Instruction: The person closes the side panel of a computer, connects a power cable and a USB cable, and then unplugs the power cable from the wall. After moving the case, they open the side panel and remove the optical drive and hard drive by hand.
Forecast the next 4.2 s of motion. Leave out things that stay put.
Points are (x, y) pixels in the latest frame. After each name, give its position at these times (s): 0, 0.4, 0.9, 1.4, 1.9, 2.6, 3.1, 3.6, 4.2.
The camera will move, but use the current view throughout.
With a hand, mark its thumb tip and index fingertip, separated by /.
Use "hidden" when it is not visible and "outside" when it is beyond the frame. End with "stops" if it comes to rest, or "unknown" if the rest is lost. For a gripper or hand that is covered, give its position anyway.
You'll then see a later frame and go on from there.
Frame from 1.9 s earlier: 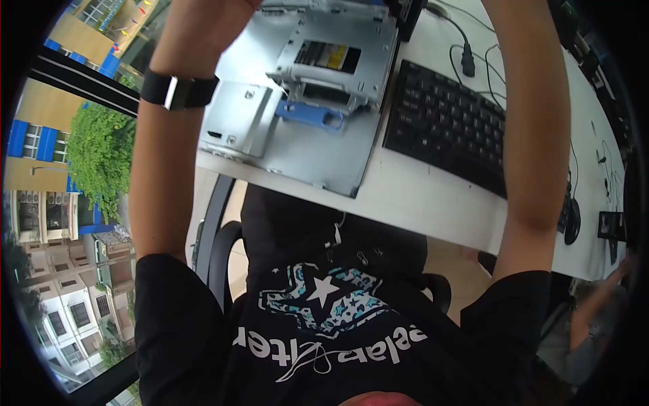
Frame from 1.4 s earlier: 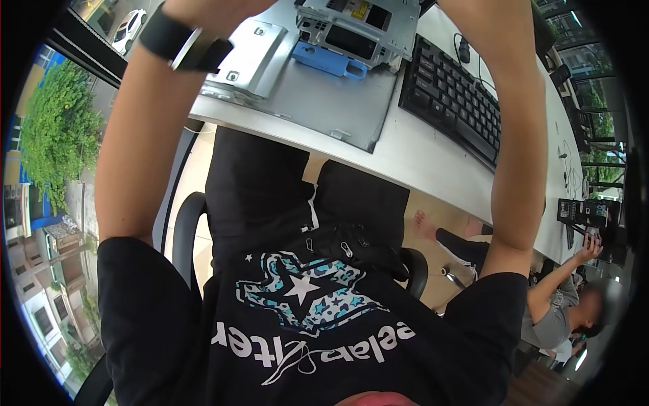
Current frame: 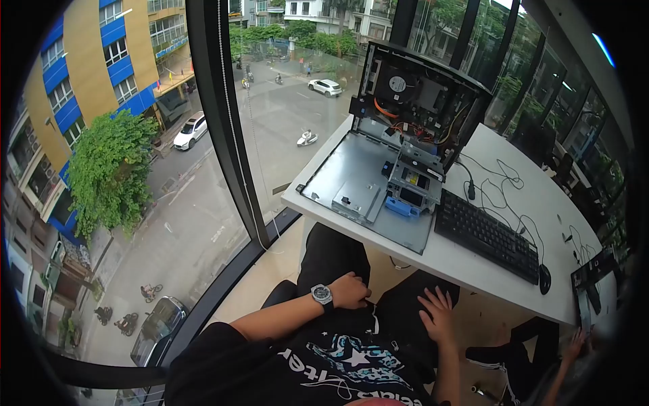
left hand: (363, 305)/(362, 296) (364, 307)/(364, 298) (363, 307)/(363, 298) (364, 307)/(365, 298) (364, 308)/(363, 298) (364, 307)/(363, 298) (363, 307)/(364, 298) (369, 309)/(370, 301) (391, 265)/(394, 255)
right hand: (418, 316)/(419, 302) (421, 308)/(427, 294) (406, 303)/(410, 292) (405, 302)/(410, 293) (405, 302)/(409, 292) (405, 302)/(410, 292) (405, 302)/(410, 292) (398, 309)/(391, 302) (420, 172)/(424, 156)

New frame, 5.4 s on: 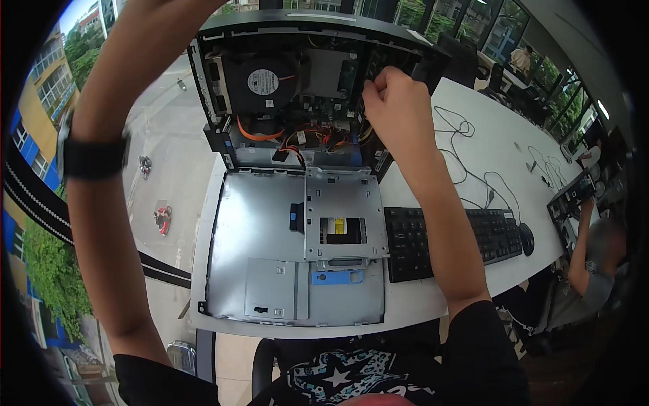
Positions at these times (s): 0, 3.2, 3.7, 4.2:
dark RAM stick: (362, 105) hidden hidden (356, 93)

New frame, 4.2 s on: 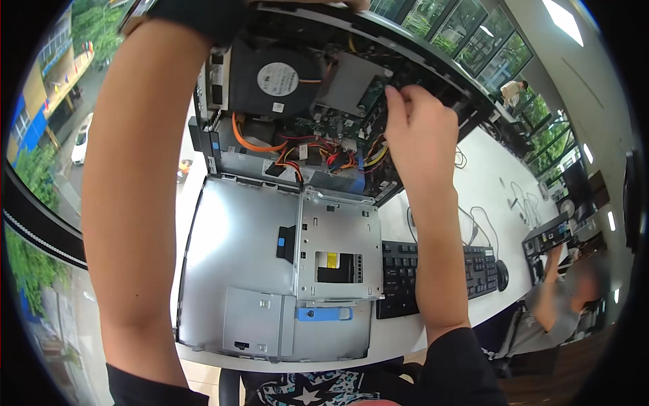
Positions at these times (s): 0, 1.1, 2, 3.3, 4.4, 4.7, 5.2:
left hand: outside/(315, 5) (426, 49)/(409, 48) (400, 15)/(397, 20) (395, 4)/outside (409, 13)/(396, 13) stops
right hand: (392, 91)/(399, 106) (387, 100)/(391, 98) (382, 101)/(394, 124) (370, 121)/(384, 142) (408, 73)/(412, 83) stops

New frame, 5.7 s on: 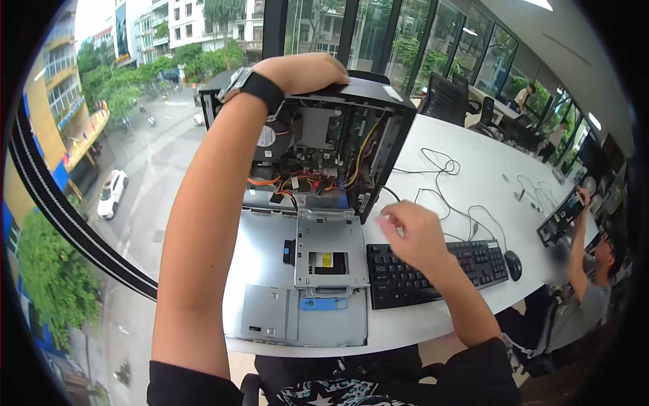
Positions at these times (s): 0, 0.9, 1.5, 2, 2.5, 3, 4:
silver metal drive cage with blue latch: (331, 253) (329, 252) (343, 222) (349, 161) stops
left hand: (348, 81)/(344, 79) (308, 243)/(288, 261) (319, 222)/(296, 231) (323, 158)/(303, 167) (321, 148)/(304, 155) (319, 147)/(306, 156) (315, 148)/(304, 158)
right hand: (379, 221)/(388, 214) (356, 240)/(367, 253) (377, 216)/(381, 227) (380, 157)/(382, 167) (379, 148)/(388, 167) (369, 169)/(391, 159) (367, 173)/(395, 151)

